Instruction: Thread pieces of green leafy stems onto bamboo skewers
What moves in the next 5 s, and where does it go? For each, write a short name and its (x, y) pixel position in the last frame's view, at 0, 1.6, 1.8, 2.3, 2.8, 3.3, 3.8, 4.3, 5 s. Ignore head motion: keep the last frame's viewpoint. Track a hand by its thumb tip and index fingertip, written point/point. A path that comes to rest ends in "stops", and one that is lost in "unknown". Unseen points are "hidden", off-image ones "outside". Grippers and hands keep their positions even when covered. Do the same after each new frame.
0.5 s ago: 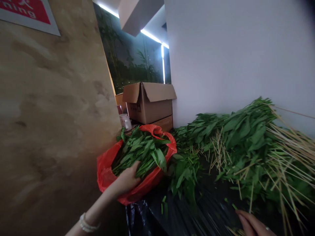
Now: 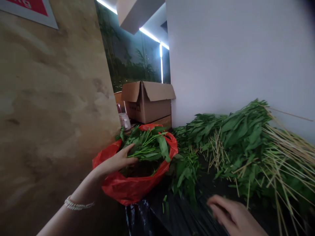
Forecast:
bunch of green leafy stems: (148, 146) (191, 154) (228, 162) (232, 213) (229, 202) stops
single green leafy stem: hidden hidden hidden hidden hidden (252, 174) (225, 162) (226, 171) (229, 181)
left hand: (138, 158)/(139, 144) (153, 165)/(153, 148) (149, 168)/(149, 145) (185, 195)/(192, 183) (219, 165)/(221, 167) (198, 154)/(200, 148) (185, 150)/(185, 150) (213, 168)/(219, 166) (216, 173)/(219, 174)
right hand: (211, 205)/(208, 210) (209, 188)/(203, 194) (262, 214)/(243, 202) outside outside outside/(310, 220) (259, 195)/(255, 199) (258, 200)/(256, 204) (256, 202)/(255, 206)

